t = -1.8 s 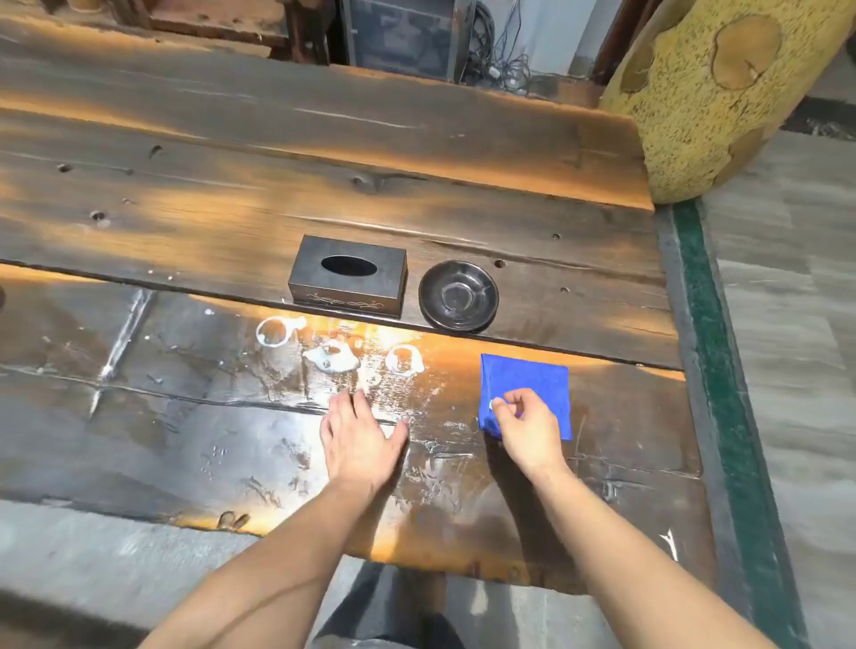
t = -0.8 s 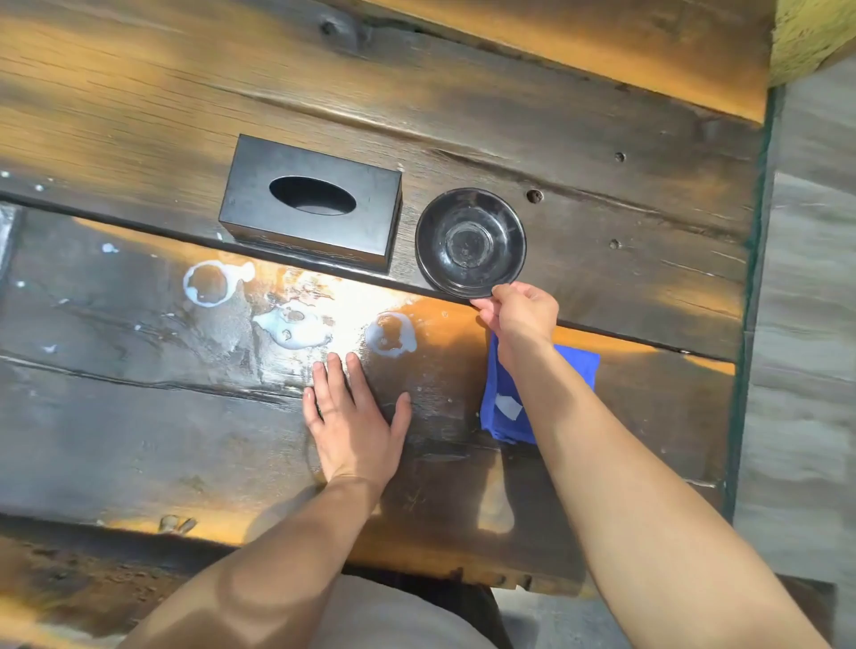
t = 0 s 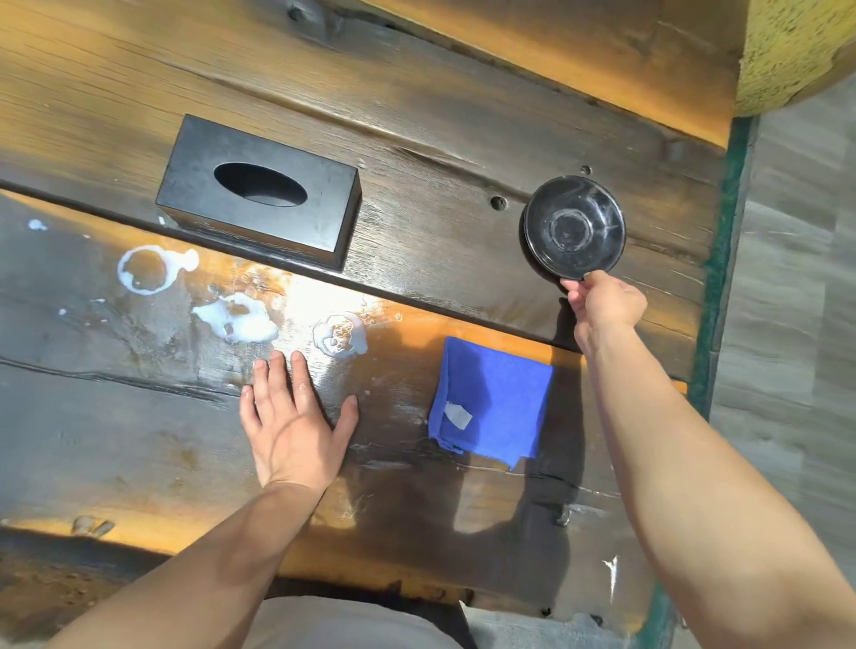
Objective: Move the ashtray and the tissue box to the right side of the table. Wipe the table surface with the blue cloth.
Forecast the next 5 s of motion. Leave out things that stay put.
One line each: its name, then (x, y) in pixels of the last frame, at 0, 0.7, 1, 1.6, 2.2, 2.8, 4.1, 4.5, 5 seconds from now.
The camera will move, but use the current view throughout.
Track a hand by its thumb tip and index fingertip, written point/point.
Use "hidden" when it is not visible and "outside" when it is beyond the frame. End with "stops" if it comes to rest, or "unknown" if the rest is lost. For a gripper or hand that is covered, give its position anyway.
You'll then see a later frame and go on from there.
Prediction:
black tissue box: (259, 191) (259, 191) (263, 188) (274, 189) (455, 172) (469, 167) stops
blue cleaning cloth: (491, 401) (491, 401) (491, 401) (491, 401) (491, 401) (491, 401) (373, 441) (146, 208) (77, 158)
left hand: (345, 398)/(286, 357) (345, 396)/(289, 359) (343, 398)/(288, 361) (343, 399)/(289, 363) (342, 400)/(288, 364) (341, 399)/(287, 361) (183, 407)/(167, 375) (3, 292)/outside outside
right hand: (586, 285)/(589, 278) (386, 210)/(401, 233) (298, 186)/(332, 228) (315, 188)/(337, 222) (485, 166)/(511, 196) (500, 284)/(519, 275) (389, 420)/(374, 395) (167, 211)/(171, 190) (45, 186)/(74, 144)

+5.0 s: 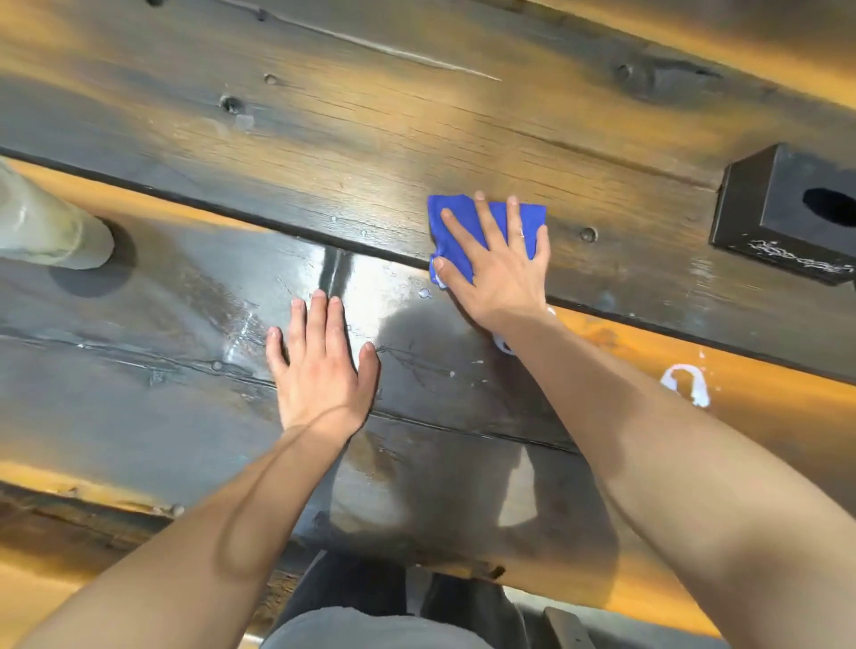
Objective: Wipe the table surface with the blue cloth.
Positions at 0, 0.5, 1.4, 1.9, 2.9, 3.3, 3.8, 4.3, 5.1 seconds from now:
blue cleaning cloth: (486, 236) (441, 394) (325, 200) (347, 405) (597, 274) (579, 398) (616, 517) (832, 409) (706, 479)
left hand: (361, 347)/(326, 303) (361, 345)/(327, 300) (284, 363)/(238, 323) (282, 362)/(239, 322) (442, 360)/(416, 312) (443, 361)/(415, 313) (503, 374)/(490, 322) (532, 379)/(506, 325) (531, 378)/(507, 326)
right hand: (442, 260)/(452, 216) (420, 400)/(415, 354) (317, 212)/(310, 176) (358, 410)/(337, 374) (530, 265)/(531, 228) (507, 399)/(503, 356) (523, 494)/(502, 462) (736, 349)/(719, 323) (581, 461)/(565, 416)

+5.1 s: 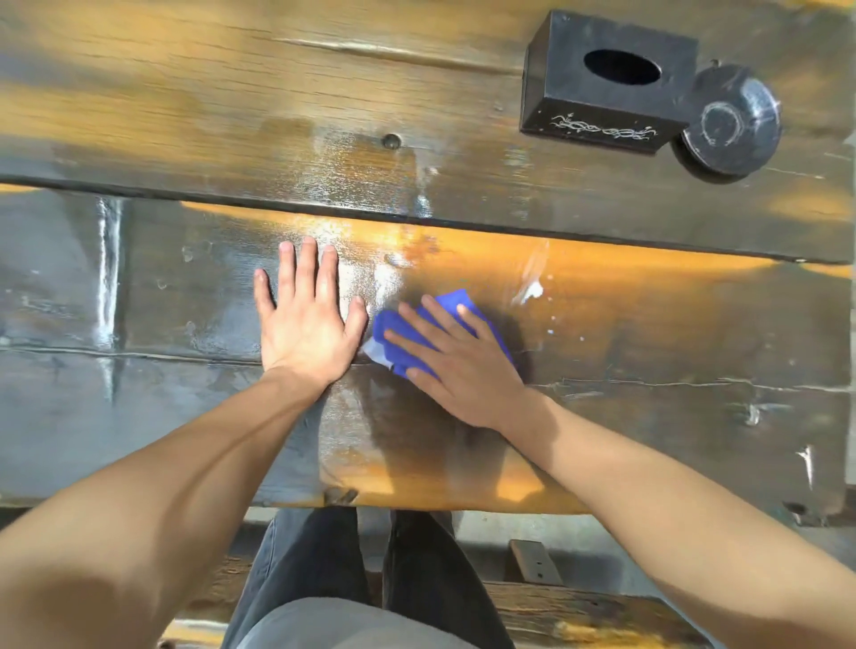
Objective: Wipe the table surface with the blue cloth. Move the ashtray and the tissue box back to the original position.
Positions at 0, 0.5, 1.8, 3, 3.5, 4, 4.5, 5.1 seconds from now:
round black ashtray: (729, 120) (729, 120) (729, 120) (731, 120) (717, 199) (506, 183) (473, 154) (478, 148)
blue cleaning cloth: (435, 335) (506, 433) (566, 441) (750, 344) stops
left hand: (353, 297)/(321, 249) (418, 331)/(387, 283) (420, 329)/(387, 282) (510, 296)/(471, 247) (511, 297)/(473, 247) (404, 271)/(375, 230) (380, 261)/(342, 205) (381, 259)/(343, 205)
right hand: (412, 368)/(395, 329) (516, 403)/(497, 387) (560, 462)/(543, 424) (734, 169)/(747, 167) (716, 252)/(733, 258) (539, 229)/(542, 236) (506, 198)/(511, 209) (655, 57)/(693, 87)

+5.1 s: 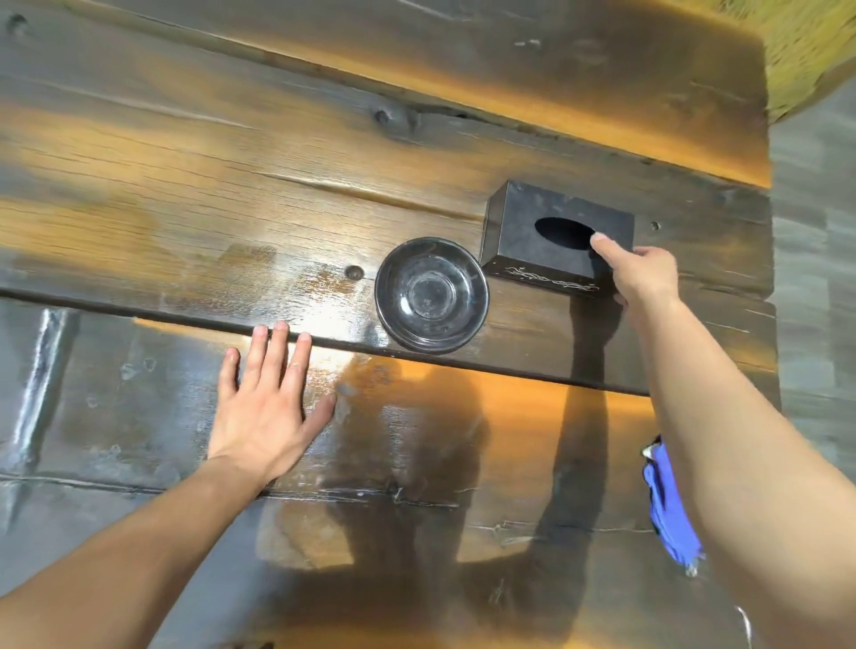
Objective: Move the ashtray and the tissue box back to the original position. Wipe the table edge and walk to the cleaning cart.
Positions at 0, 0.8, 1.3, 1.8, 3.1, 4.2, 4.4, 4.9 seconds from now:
black tissue box: (558, 240) (570, 223) (296, 231) (242, 261) (273, 279) hidden hidden hidden
blue cleaning cloth: (671, 508) (671, 508) (671, 508) (671, 508) (693, 479) outside outside outside
left hand: (330, 389)/(299, 331) (331, 389)/(298, 330) (254, 402)/(201, 354) (249, 403)/(198, 354) (511, 496)/(500, 439) outside/(649, 638) outside outside
right hand: (597, 232)/(632, 253) (607, 222)/(634, 257) (346, 235)/(376, 279) (290, 256)/(318, 293) (654, 466)/(676, 448) outside outside outside

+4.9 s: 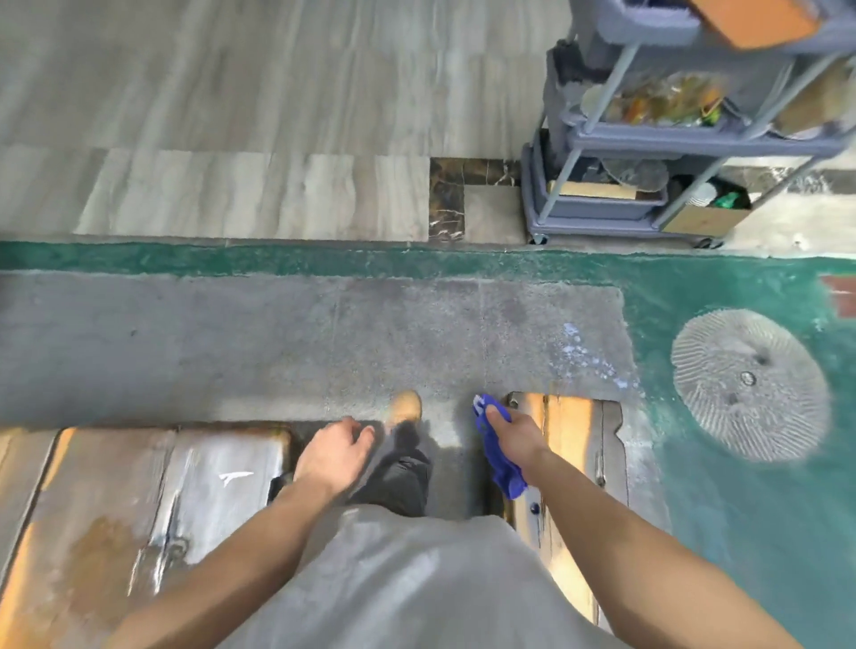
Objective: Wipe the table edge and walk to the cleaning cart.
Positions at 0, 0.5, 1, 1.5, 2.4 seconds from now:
blue cleaning cloth: (498, 446) (506, 285) (641, 294) (712, 220) outside
left hand: (368, 428)/(359, 440) (358, 303)/(343, 316) (510, 217)/(499, 220) (601, 165)/(586, 175) (713, 7)/(693, 21)
right hand: (487, 406)/(484, 424) (498, 275)/(491, 286) (629, 293)/(620, 301) (691, 221)/(681, 234) outside

